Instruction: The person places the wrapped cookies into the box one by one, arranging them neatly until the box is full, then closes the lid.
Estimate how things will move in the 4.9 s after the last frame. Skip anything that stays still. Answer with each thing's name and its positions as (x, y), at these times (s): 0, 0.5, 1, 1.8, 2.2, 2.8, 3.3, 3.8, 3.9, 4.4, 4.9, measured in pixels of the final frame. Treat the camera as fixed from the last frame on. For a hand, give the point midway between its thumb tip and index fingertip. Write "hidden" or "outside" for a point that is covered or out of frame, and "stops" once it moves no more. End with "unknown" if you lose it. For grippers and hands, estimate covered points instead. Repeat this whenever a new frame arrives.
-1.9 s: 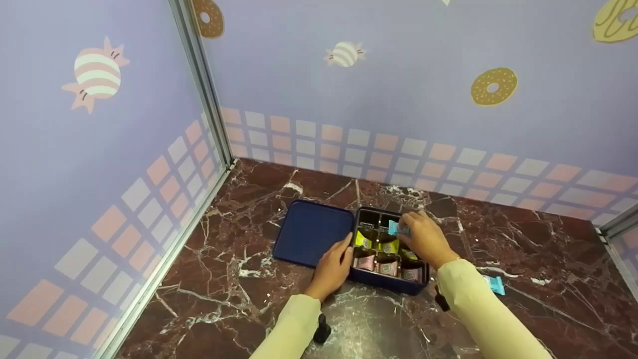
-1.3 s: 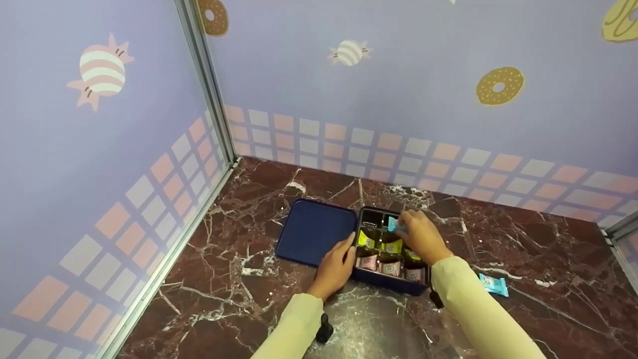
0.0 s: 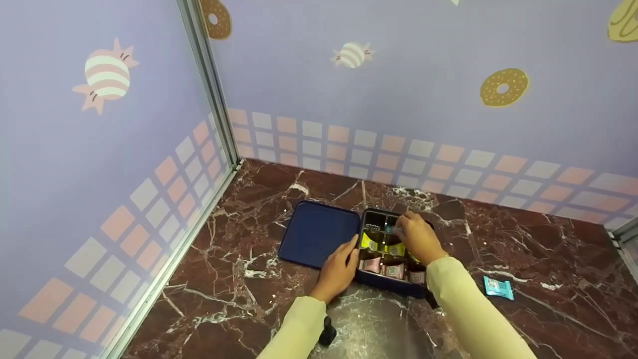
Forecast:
right hand: (392, 226) (393, 227) (398, 226) (408, 228) (415, 231) (428, 235) (443, 242) (457, 250) (459, 251) (470, 259) (479, 272)

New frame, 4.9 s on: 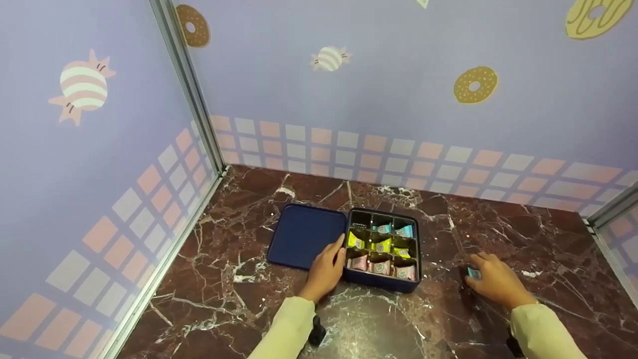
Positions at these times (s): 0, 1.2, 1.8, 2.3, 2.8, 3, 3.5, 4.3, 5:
light blue wrapped cookie: (474, 273) (471, 277) (464, 266) (454, 257) (442, 251) (438, 249) (431, 242) (414, 235) (400, 231)
right hand: (462, 264) (468, 274) (462, 266) (453, 256) (440, 249) (434, 247) (428, 241) (412, 234) (397, 229)

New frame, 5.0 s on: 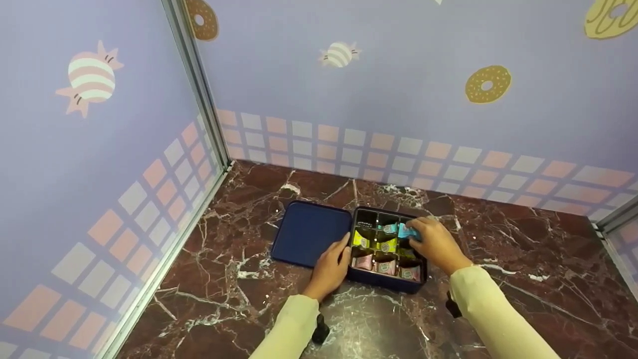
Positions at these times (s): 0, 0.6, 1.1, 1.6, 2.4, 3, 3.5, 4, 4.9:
light blue wrapped cookie: (407, 231) (393, 229) (384, 226) (378, 224) (372, 222) (366, 220) (365, 223) stops
right hand: (403, 229) (390, 226) (380, 223) (375, 222) (369, 219) (366, 217) (365, 216) (361, 222) (367, 225)

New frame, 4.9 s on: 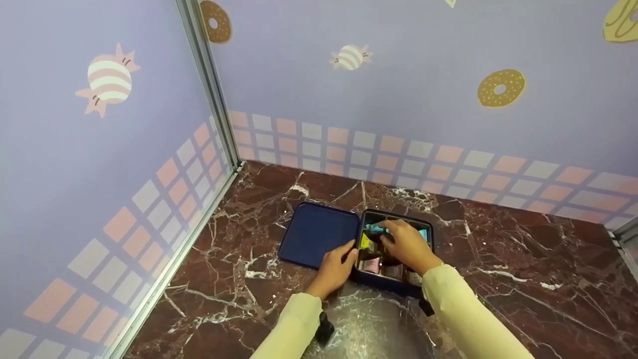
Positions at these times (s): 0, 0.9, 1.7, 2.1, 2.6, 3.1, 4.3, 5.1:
dark blue square lid: (319, 236) (319, 236) (318, 227) (325, 218) (344, 202) (358, 207) (392, 217) (404, 242)
left hand: (352, 240) (339, 271) (340, 241) (338, 225) (336, 218) (338, 212) (350, 211) (368, 228)
right hand: (375, 228) (384, 242) (384, 243) (379, 240) (378, 233) (387, 220) (419, 228) (425, 248)

